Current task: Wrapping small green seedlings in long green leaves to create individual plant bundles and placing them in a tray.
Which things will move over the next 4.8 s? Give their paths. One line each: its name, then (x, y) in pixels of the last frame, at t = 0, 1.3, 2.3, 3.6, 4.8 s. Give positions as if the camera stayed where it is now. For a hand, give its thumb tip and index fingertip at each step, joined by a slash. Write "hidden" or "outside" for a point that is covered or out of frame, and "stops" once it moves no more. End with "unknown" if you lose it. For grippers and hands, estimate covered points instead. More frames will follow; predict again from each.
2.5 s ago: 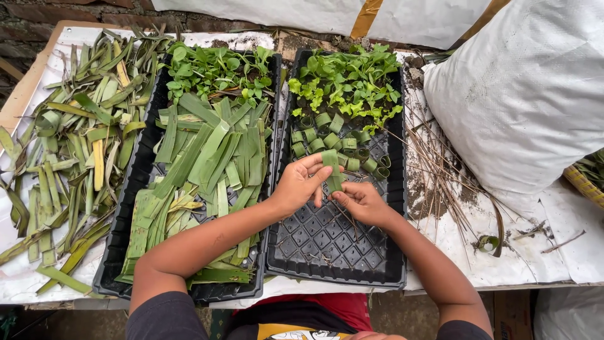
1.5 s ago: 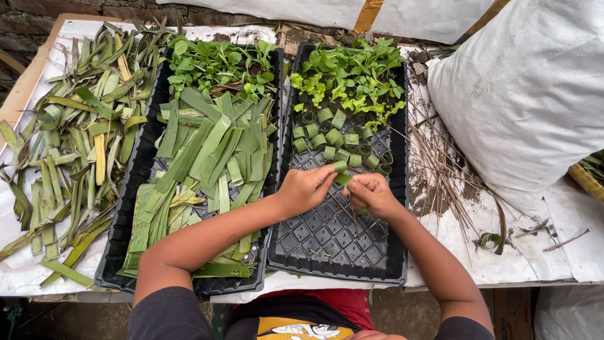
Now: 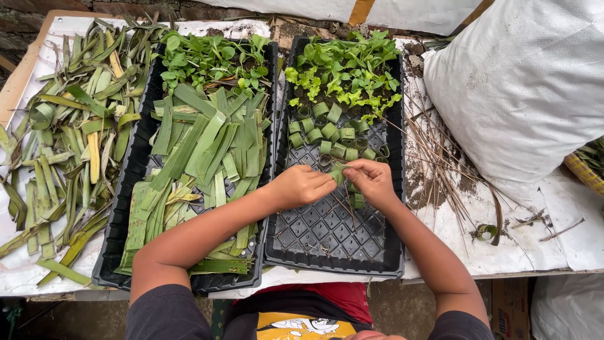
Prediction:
left hand: (330, 183)/(335, 183) (333, 176)/(338, 175) (331, 173)/(337, 162) (331, 179)/(340, 169) (328, 166)/(334, 157)
right hand: (345, 168)/(343, 168) (345, 163)/(345, 171) (340, 176)/(341, 173) (340, 172)/(341, 180) (355, 172)/(353, 187)

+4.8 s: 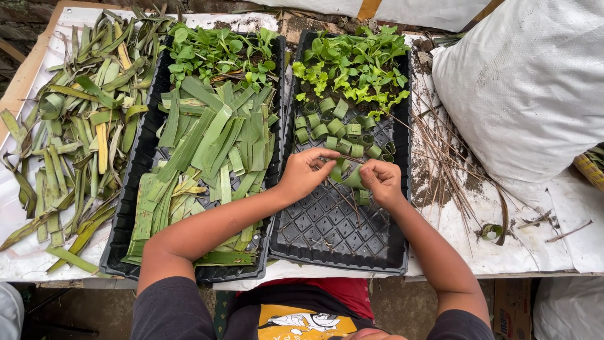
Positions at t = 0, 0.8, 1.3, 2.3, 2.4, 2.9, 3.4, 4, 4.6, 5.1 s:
left hand: (333, 160)/(339, 151) (342, 174)/(350, 161) (337, 163)/(343, 159) (336, 160)/(345, 158) (336, 160)/(345, 158) (338, 162)/(345, 155) (343, 172)/(351, 169) (339, 166)/(351, 170) (340, 170)/(352, 171) (341, 172)/(348, 184)
right hand: (360, 167)/(357, 181) (355, 155)/(354, 170) (363, 153)/(352, 161) (347, 167)/(347, 162) (346, 168)/(347, 158) (349, 165)/(351, 160) (351, 165)/(349, 163) (351, 167)/(349, 156) (348, 169)/(347, 166) (354, 166)/(348, 168)

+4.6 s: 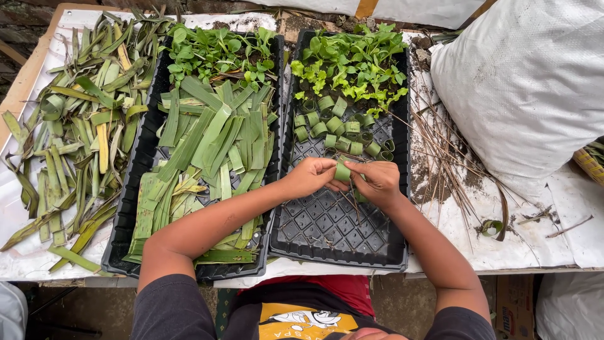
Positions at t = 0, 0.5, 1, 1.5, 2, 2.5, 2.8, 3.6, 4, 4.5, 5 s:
left hand: (339, 168)/(351, 169) (339, 170)/(346, 182) (345, 180)/(349, 191) (341, 170)/(338, 189) (338, 164)/(343, 159) (336, 169)/(344, 164) (337, 167)/(345, 163) (336, 164)/(346, 158) (338, 160)/(334, 170) (335, 159)/(335, 164) (338, 167)/(339, 170)
right hand: (347, 167)/(345, 164) (353, 164)/(347, 165) (353, 165)/(347, 166) (347, 170)/(344, 162) (346, 166)/(344, 162) (342, 171)/(339, 168) (341, 175)/(337, 177) (347, 167)/(341, 159) (358, 171)/(343, 162) (352, 167)/(338, 162) (348, 163)/(345, 160)

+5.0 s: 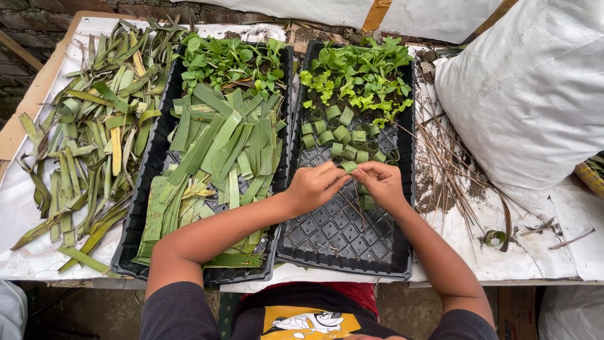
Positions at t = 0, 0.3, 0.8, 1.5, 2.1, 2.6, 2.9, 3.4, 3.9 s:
left hand: (345, 173)/(346, 176) (350, 175)/(352, 163) (343, 173)/(346, 167) (341, 162)/(346, 161) (341, 169)/(346, 166) (336, 163)/(339, 158) (341, 168)/(342, 159) stops
right hand: (354, 169)/(351, 166) (359, 167)/(358, 167) (350, 173)/(351, 174) (375, 167)/(366, 163) (353, 176)/(350, 174) (350, 168)/(351, 167) (351, 170)/(349, 167) (351, 177)/(347, 176) (348, 176)/(348, 169)

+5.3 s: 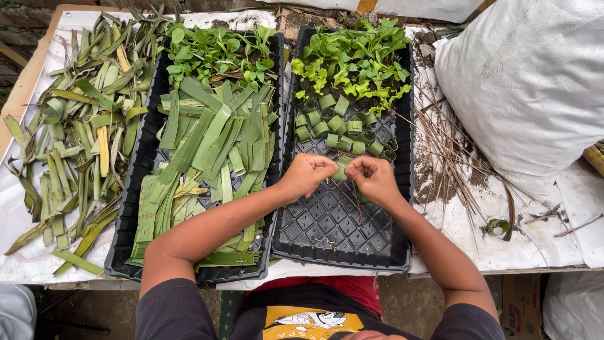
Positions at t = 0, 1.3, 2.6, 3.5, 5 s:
right hand: (344, 169)/(345, 173) (352, 164)/(367, 155) (354, 161)/(374, 168) (350, 164)/(372, 165) (357, 156)/(362, 151)

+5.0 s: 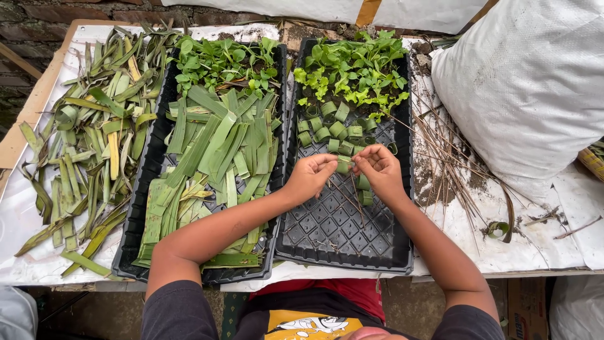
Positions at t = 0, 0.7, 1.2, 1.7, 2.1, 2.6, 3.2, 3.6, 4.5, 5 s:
green leaf strip rolled into a ring: (343, 164) (335, 176) (353, 159) (365, 152) (384, 143) (383, 134) stops
green leaf strip: hidden hidden hidden (228, 123) (217, 104) (208, 78) (341, 179) (361, 163) (347, 174) (347, 171)
long narrow green leaf strip: hidden hidden hidden (231, 75) (230, 82) (242, 105) stops
broad green leaf strip: hidden hidden hidden hidden hidden (230, 100) (254, 130) stops
left hand: (332, 166)/(340, 160) (329, 163)/(334, 163) (242, 154)/(223, 140) (237, 127)/(238, 110) (229, 105)/(227, 106) (217, 81)/(209, 83) (332, 176)/(351, 179) (346, 191)/(355, 188) (345, 184)/(356, 173) (338, 171)/(350, 166)
right hand: (357, 159)/(362, 155) (344, 178)/(339, 165) (366, 157)/(356, 147) (377, 153)/(370, 141) (389, 147)/(393, 137) (395, 147)/(403, 135) (361, 167)/(355, 163) (365, 162)/(359, 157) (360, 164)/(354, 174) (356, 165)/(356, 161)

